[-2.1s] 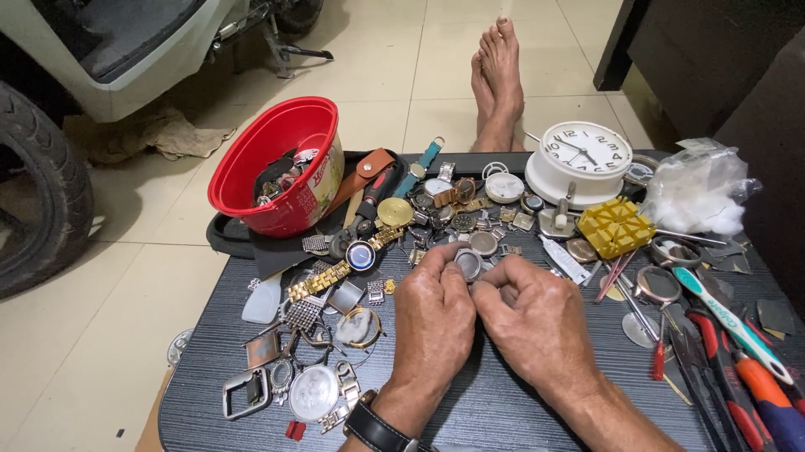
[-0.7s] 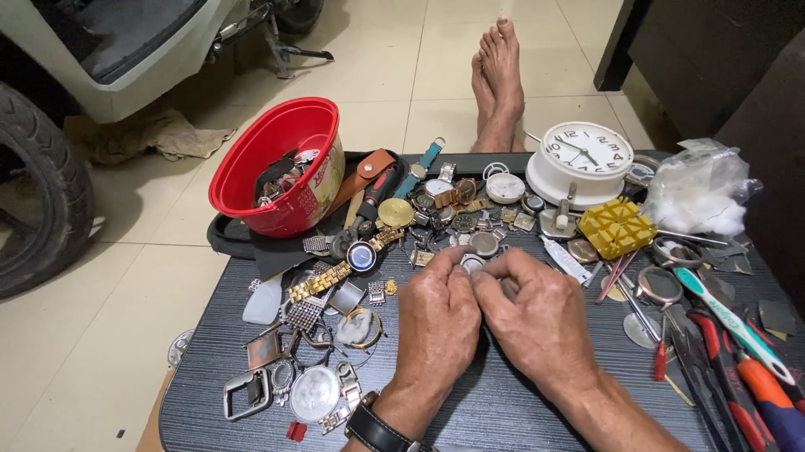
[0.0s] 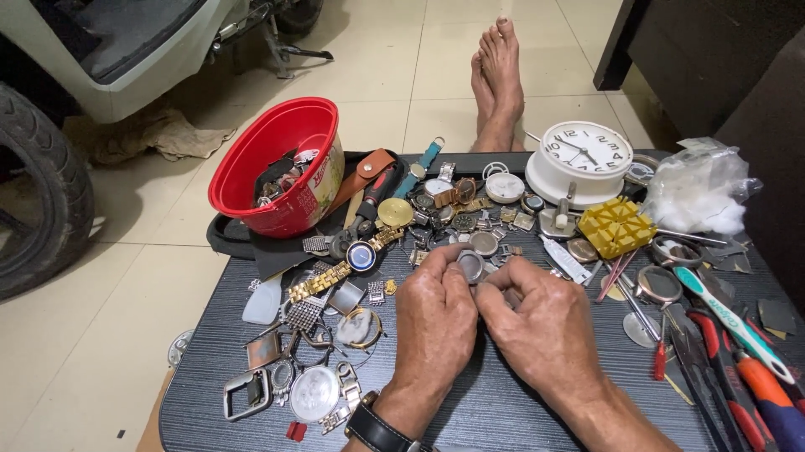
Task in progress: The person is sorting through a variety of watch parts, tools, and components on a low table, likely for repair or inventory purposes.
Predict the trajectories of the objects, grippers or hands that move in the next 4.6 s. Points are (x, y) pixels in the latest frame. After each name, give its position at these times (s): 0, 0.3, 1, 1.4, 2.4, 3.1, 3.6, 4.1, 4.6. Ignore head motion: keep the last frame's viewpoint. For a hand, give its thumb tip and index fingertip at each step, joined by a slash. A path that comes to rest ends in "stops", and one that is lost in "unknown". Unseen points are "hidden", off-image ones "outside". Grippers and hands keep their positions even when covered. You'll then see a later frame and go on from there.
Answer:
right hand: (487, 293)/(489, 300) (484, 291)/(482, 293) (479, 290)/(477, 288) (493, 282)/(493, 287) (484, 295)/(482, 300) (488, 298)/(487, 304) (488, 281)/(488, 287) (484, 288)/(484, 297) (485, 279)/(483, 287)

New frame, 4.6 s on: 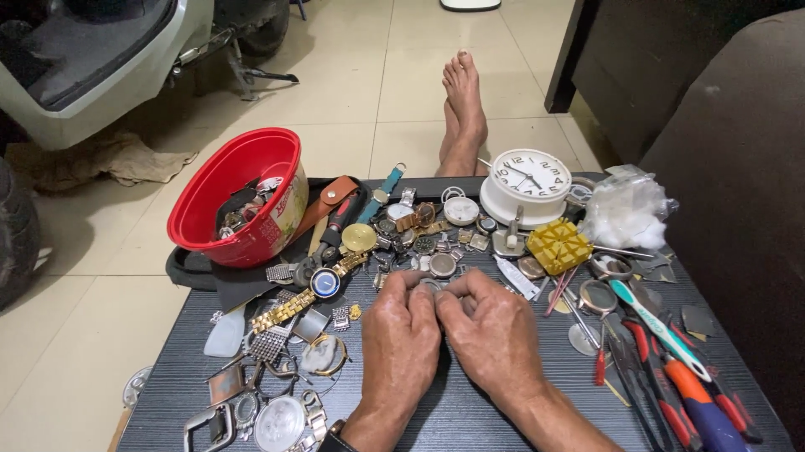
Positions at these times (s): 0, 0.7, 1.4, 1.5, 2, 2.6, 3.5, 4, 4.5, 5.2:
right hand: (443, 301)/(442, 309) (449, 304)/(447, 308) (447, 310)/(446, 317) (450, 305)/(450, 313) (444, 303)/(446, 308) (444, 303)/(445, 311) (437, 308)/(440, 303) (454, 310)/(451, 309) (446, 315)/(445, 318) (455, 315)/(451, 319)

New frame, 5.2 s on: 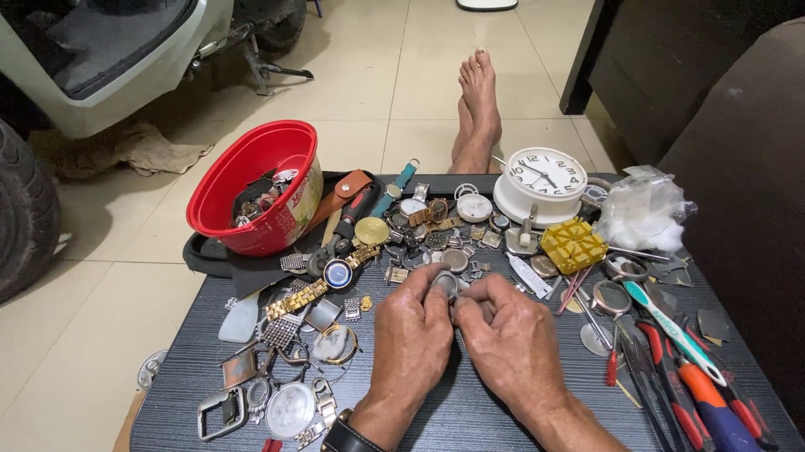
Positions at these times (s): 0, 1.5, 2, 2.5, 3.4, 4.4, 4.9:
left hand: (445, 292)/(452, 270) (443, 285)/(447, 266) (442, 289)/(453, 265) (435, 279)/(448, 268) (435, 277)/(440, 264) (433, 279)/(436, 267) (437, 278)/(438, 274)
right hand: (466, 309)/(462, 313) (462, 310)/(460, 315) (460, 304)/(457, 307) (463, 298)/(461, 300) stops

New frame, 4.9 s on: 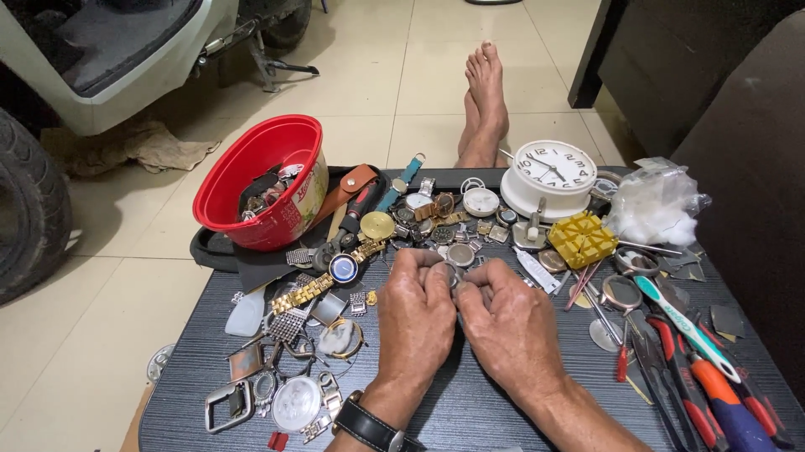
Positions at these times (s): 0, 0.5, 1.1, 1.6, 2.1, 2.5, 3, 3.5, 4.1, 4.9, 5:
left hand: (443, 272)/(444, 268) (445, 275)/(446, 266) (444, 276)/(446, 256) (437, 278)/(444, 248) (437, 278)/(440, 247) (438, 278)/(441, 248) (443, 275)/(437, 258) (448, 278)/(450, 263) (452, 279)/(455, 261) (439, 283)/(444, 252) (438, 279)/(440, 251)

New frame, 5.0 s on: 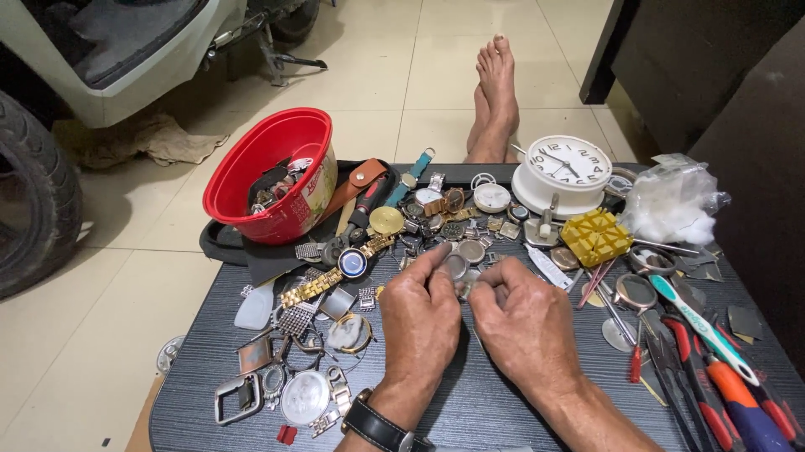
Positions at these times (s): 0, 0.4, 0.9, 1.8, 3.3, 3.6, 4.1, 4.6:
left hand: (446, 276)/(447, 248) (453, 280)/(463, 253) (453, 280)/(456, 250) (445, 276)/(449, 249) (453, 282)/(462, 255) (455, 282)/(462, 254) (450, 279)/(451, 252) (451, 279)/(451, 252)

